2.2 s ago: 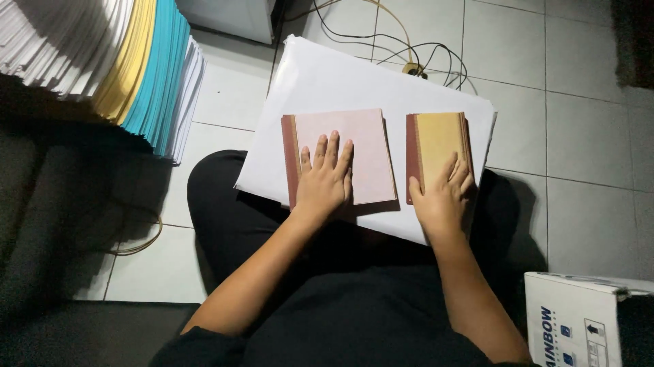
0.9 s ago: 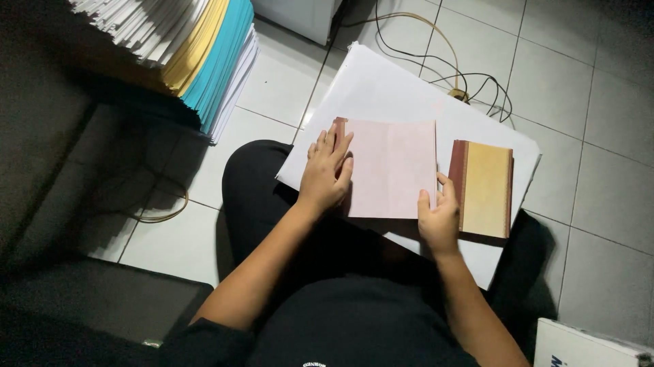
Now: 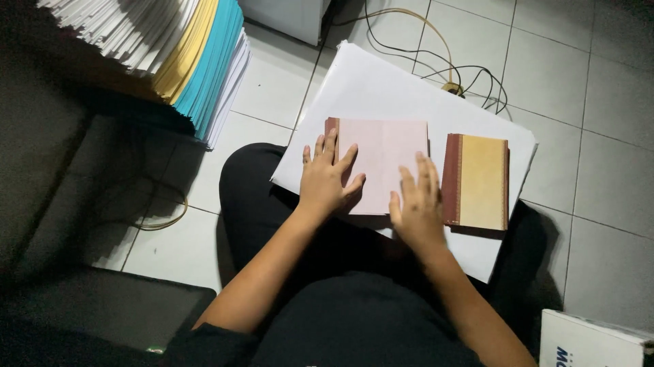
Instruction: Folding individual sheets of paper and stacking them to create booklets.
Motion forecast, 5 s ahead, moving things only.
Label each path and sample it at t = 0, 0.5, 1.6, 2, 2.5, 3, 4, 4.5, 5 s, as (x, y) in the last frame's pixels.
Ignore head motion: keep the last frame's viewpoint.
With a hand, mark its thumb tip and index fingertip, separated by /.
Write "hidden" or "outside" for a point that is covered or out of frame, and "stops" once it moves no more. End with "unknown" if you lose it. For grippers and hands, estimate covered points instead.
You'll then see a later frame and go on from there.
pink and yellow folded sheet: (478, 181) (478, 181) (478, 181) (478, 181) (470, 181) (519, 142) (378, 165) (372, 168) (372, 169)
left hand: (363, 176)/(356, 147) (361, 172)/(355, 147) (377, 152)/(378, 121) (382, 169)/(379, 136) (377, 169)/(378, 136) (332, 155)/(337, 131) (359, 172)/(349, 134) (366, 184)/(348, 136) (368, 186)/(348, 138)
right hand: (396, 192)/(400, 169) (388, 178)/(394, 149) (387, 185)/(399, 155) (390, 185)/(397, 153) (449, 201)/(485, 183) (564, 184)/(560, 187) (416, 181)/(420, 165) (378, 165)/(375, 136) (385, 152)/(382, 125)

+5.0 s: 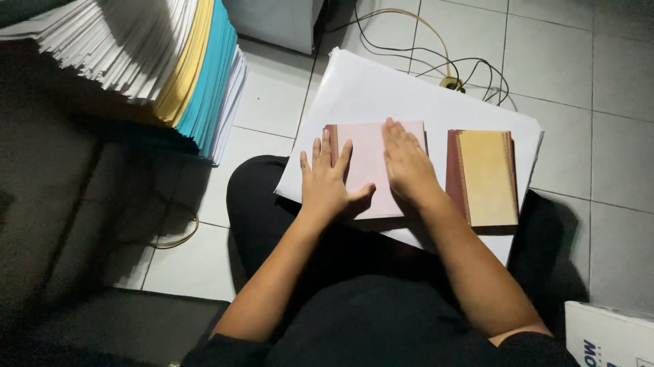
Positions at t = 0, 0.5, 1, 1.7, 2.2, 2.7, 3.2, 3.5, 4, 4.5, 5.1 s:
pink and yellow folded sheet: (485, 177) (485, 177) (479, 174) (488, 179) (417, 162) (381, 167) (376, 171) (375, 171) (376, 173) (382, 168) (383, 166)
left hand: (373, 188)/(349, 142) (382, 153)/(380, 123) (382, 186)/(384, 153) (381, 187)/(383, 156) (311, 155)/(315, 128) (351, 166)/(341, 138) (369, 179)/(350, 143) (370, 183)/(349, 144) (385, 158)/(389, 134) (374, 174)/(368, 143) (383, 158)/(383, 132)
right hand: (388, 153)/(382, 126) (397, 172)/(402, 142) (444, 184)/(468, 156) (526, 190)/(531, 185) (441, 169)/(443, 164) (420, 174)/(424, 162) (417, 181)/(437, 153) (383, 167)/(374, 140) (393, 177)/(392, 148) (392, 182)/(384, 152) (388, 177)/(387, 149)

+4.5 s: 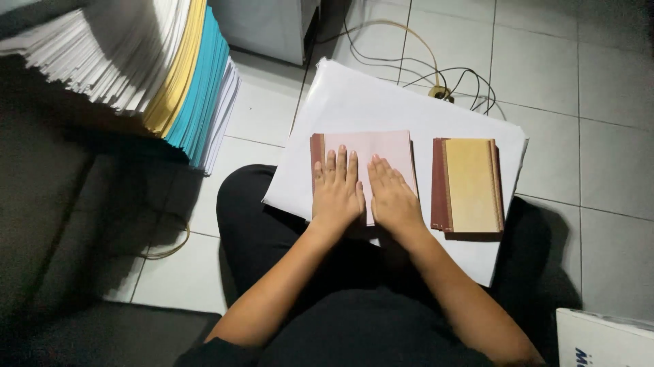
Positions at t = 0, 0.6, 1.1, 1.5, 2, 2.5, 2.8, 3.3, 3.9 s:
pink and yellow folded sheet: (364, 178) (365, 177) (349, 184) (349, 184) (349, 184) hidden hidden hidden hidden
pink and yellow folded sheet: (469, 186) (469, 186) (462, 185) (458, 186) (404, 164) (369, 179) (366, 180) stops
left hand: (360, 184)/(354, 154) (369, 168)/(370, 143) (359, 172)/(358, 144) (357, 173)/(351, 146) (298, 166)/(300, 144) (349, 186)/(336, 152) (357, 192)/(340, 156) (367, 158)/(369, 133) (332, 154)/(327, 120)
right hand: (379, 192)/(370, 162) (375, 187)/(373, 160) (435, 207)/(483, 186) (484, 194)/(484, 210) (460, 182)/(468, 162) (420, 194)/(420, 171) (401, 202)/(412, 175) (380, 183)/(369, 154) (405, 180)/(418, 161)

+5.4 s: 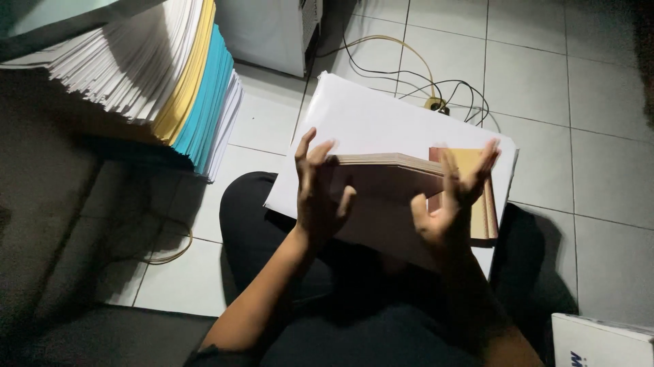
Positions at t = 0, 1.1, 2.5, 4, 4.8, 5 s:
pink and yellow folded sheet: (386, 186) (386, 188) (357, 184) hidden hidden hidden
stack of pink sheets: (386, 178) (385, 178) (361, 185) stops
pink and yellow folded sheet: (467, 192) (467, 192) (467, 192) (366, 185) (365, 186) (359, 186)
left hand: (358, 184)/(337, 139) (353, 182)/(342, 167) (373, 186)/(377, 159) (331, 183)/(315, 152) (344, 194)/(319, 155) (346, 193)/(319, 154)
right hand: (421, 193)/(439, 145) (427, 193)/(449, 151) (399, 203)/(396, 201) (405, 196)/(405, 200) (403, 203)/(406, 201) (393, 206)/(410, 172)

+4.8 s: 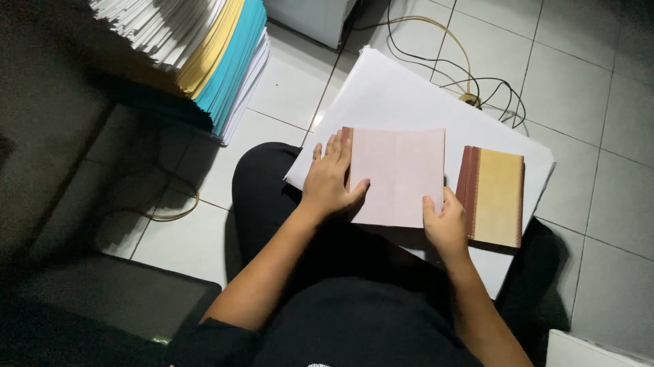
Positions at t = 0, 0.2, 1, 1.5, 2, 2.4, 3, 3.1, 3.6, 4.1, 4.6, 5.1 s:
pink and yellow folded sheet: (496, 198) (496, 198) (496, 198) (496, 198) (496, 198) (496, 198) (483, 194) (484, 193) (548, 168) (401, 179) (397, 177) (395, 177)
left hand: (367, 182)/(348, 138) (368, 182)/(348, 138) (376, 185)/(383, 151) (375, 160)/(391, 131) (376, 192)/(387, 157) (382, 182)/(368, 147) (373, 176)/(364, 145) (372, 175)/(362, 145) (341, 160)/(337, 137) (351, 160)/(341, 132) (375, 179)/(351, 137) (377, 184)/(353, 139)
right hand: (426, 201)/(428, 199) (417, 202)/(442, 170) (390, 164)/(394, 136) (396, 181)/(409, 152) (391, 174)/(397, 146) (405, 182)/(428, 155) (453, 206)/(499, 195) (456, 205)/(504, 192) (588, 206)/(584, 223) (438, 192)/(434, 192) (433, 188)/(431, 187) (432, 187)/(430, 192)

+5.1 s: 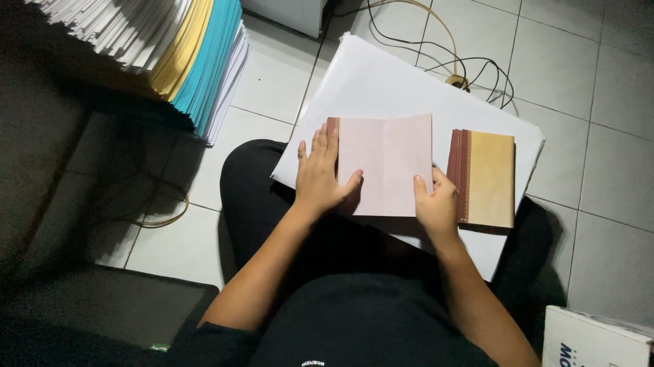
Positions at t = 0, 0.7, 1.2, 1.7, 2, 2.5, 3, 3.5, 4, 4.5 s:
pink and yellow folded sheet: (487, 178) (487, 178) (487, 178) (487, 178) (479, 178) (482, 177) (491, 152) (379, 168) stops
left hand: (362, 174)/(335, 130) (361, 176)/(335, 133) (375, 146)/(376, 116) (375, 145)/(377, 116) (369, 153)/(383, 124) (339, 166)/(347, 147) (306, 161)/(316, 137) (325, 157)/(324, 128) (348, 168)/(340, 133) (352, 169)/(338, 133)
right hand: (418, 174)/(416, 179) (389, 165)/(388, 137) (375, 195)/(377, 162) (394, 170)/(400, 141) (455, 198)/(499, 174) (481, 191)/(495, 184) (537, 187)/(539, 171) (416, 182)/(416, 168) stops

